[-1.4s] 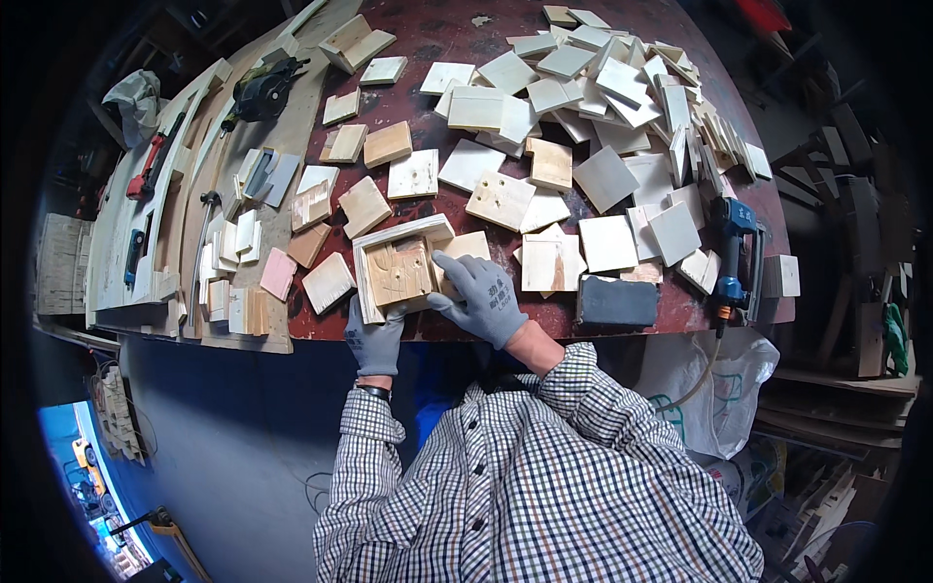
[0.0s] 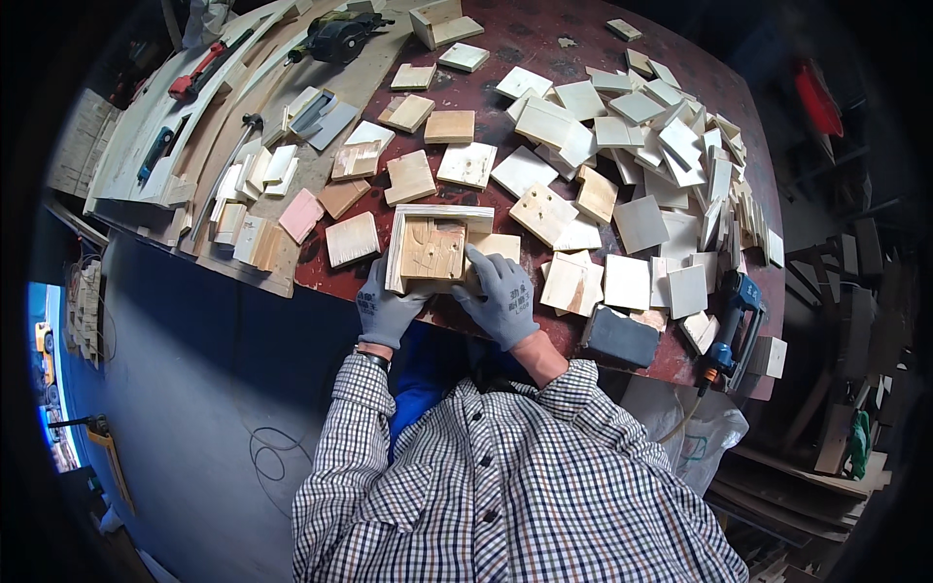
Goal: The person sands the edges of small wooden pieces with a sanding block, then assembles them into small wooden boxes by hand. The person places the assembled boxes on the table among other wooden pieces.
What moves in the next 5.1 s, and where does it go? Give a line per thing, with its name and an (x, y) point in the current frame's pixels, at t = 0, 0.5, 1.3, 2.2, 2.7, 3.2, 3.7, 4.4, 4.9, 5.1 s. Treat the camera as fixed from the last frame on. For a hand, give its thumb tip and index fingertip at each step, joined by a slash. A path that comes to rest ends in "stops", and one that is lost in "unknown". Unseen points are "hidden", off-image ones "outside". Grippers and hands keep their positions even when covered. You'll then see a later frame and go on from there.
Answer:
wooden square with dark holes: (544, 213) (544, 213) (540, 208) (431, 240) (430, 241) (419, 246) (536, 180) (507, 200) stops
left hand: (434, 283)/(405, 257) (435, 279)/(403, 250) (433, 274)/(403, 252) (426, 277)/(398, 240) (418, 275)/(396, 249) (415, 278)/(388, 256) (423, 280)/(392, 257) (425, 276)/(394, 246) stops
right hand: (457, 292)/(470, 245) (461, 289)/(474, 242) (540, 239)/(560, 193) (437, 281)/(432, 228) (462, 285)/(515, 215) (435, 286)/(444, 234) (534, 206)/(552, 189) (632, 236)/(666, 208) (619, 159)/(632, 135) (608, 154)/(617, 135)

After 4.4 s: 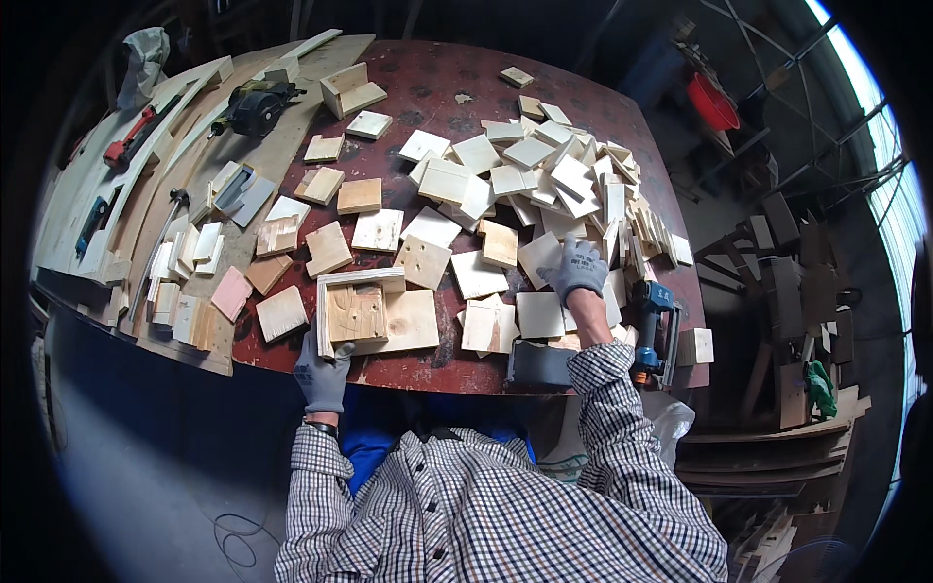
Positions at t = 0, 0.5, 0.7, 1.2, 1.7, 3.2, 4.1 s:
large pale wooden square: hidden hidden hidden (382, 308) (359, 306) (365, 288) (536, 244)
right hand: (541, 272)/(569, 240) (520, 204)/(529, 179) (510, 201)/(516, 181) (412, 290)/(414, 312) (375, 299)/(395, 277) (389, 286)/(390, 264) (523, 146)/(541, 150)

